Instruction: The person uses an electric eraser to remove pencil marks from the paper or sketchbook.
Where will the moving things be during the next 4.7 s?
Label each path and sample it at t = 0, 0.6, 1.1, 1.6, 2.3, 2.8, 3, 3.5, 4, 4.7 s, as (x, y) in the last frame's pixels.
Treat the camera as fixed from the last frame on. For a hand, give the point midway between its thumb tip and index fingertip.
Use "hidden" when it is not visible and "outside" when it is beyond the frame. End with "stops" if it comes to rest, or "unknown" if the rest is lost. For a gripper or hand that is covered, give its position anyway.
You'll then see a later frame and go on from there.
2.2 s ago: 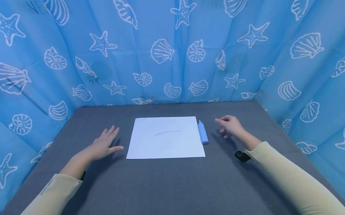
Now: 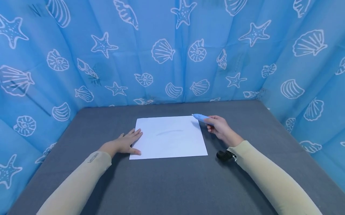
light blue electric eraser: (203, 119) (205, 113) (207, 113) (207, 113) (200, 114) (198, 116) (197, 117) (195, 120) stops
right hand: (208, 118) (209, 112) (214, 108) (210, 109) (203, 111) (196, 114) (193, 116) (190, 122) stops

